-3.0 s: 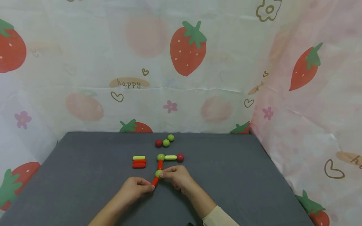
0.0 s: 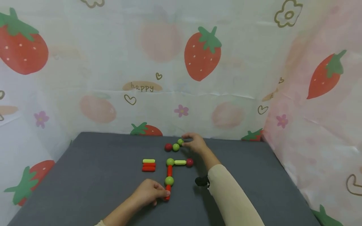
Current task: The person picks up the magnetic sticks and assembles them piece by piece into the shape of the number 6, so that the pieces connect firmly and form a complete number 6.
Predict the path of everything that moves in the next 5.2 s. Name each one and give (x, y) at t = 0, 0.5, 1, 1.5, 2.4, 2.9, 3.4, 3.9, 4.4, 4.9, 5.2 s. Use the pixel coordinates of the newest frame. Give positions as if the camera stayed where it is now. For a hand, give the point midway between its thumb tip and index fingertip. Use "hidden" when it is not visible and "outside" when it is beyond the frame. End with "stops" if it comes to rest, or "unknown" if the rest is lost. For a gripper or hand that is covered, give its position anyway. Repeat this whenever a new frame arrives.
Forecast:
red magnetic stick: (168, 193) (168, 192) (169, 192) (169, 193) (169, 189) (170, 186) stops
green magnetic ball: (181, 143) (181, 143) (181, 143) (184, 143) (179, 170) (177, 191) (170, 203) (170, 198) stops
left hand: (168, 189) (168, 190) (168, 189) (168, 189) (169, 186) (170, 184) (170, 182) (171, 183) (170, 182) (162, 173) (157, 166)
right hand: (180, 138) (179, 139) (179, 139) (181, 139) (178, 164) (175, 184) (170, 194) (170, 191) stops

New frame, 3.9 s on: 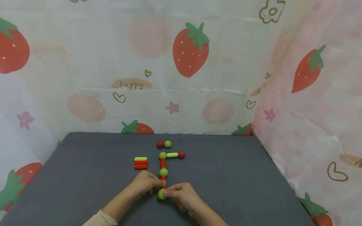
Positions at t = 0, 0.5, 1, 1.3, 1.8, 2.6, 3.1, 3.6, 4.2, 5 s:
red magnetic stick: (141, 167) (141, 167) (141, 167) (141, 167) (141, 167) (141, 168) (141, 169) (140, 180) (149, 203) (160, 215)
left hand: (163, 180) (162, 179) (154, 170) (149, 164) (141, 162) (140, 165) (140, 167) (140, 177) (147, 198) (156, 208)

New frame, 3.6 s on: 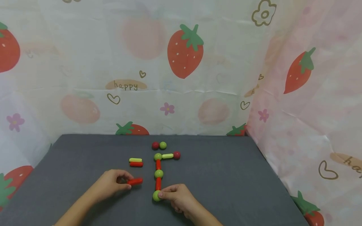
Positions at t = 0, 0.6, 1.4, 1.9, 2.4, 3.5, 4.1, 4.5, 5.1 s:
red magnetic stick: (135, 181) (143, 205) (155, 217) stops
left hand: (135, 178) (142, 200) (151, 210) (152, 208) (153, 208) (154, 193) stops
right hand: (158, 189) (158, 188) (158, 188) (158, 188) (157, 188) (154, 191) (159, 194) (159, 205) (157, 208)

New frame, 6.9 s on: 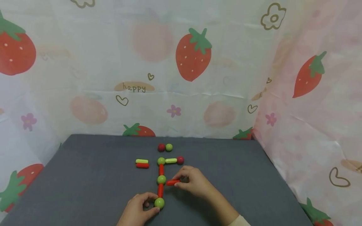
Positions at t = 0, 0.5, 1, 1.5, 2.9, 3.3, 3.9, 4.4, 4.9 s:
right hand: (172, 178) (173, 174) (170, 174) (169, 175) (167, 159) (156, 155) (145, 154) (142, 158) (142, 158)

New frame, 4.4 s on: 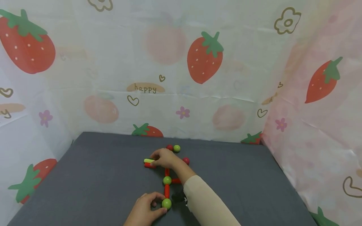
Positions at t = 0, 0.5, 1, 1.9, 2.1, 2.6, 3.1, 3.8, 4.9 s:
yellow-green magnetic stick: (150, 161) (150, 160) (151, 158) (160, 160) (164, 165) (176, 181) (180, 193) (179, 201) (178, 204)
right hand: (150, 157) (150, 157) (151, 155) (160, 157) (165, 161) (175, 175) (179, 186) (178, 193) (177, 196)

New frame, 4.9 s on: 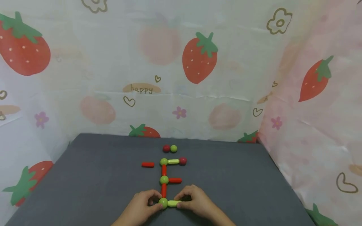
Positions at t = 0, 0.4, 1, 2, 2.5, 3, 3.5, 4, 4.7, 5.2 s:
left hand: (164, 195) (164, 177) (171, 171) (173, 176) stops
right hand: (174, 195) (174, 195) (174, 195) (174, 196) (176, 193) (180, 164) (176, 144) (176, 144) (173, 145) (172, 145)

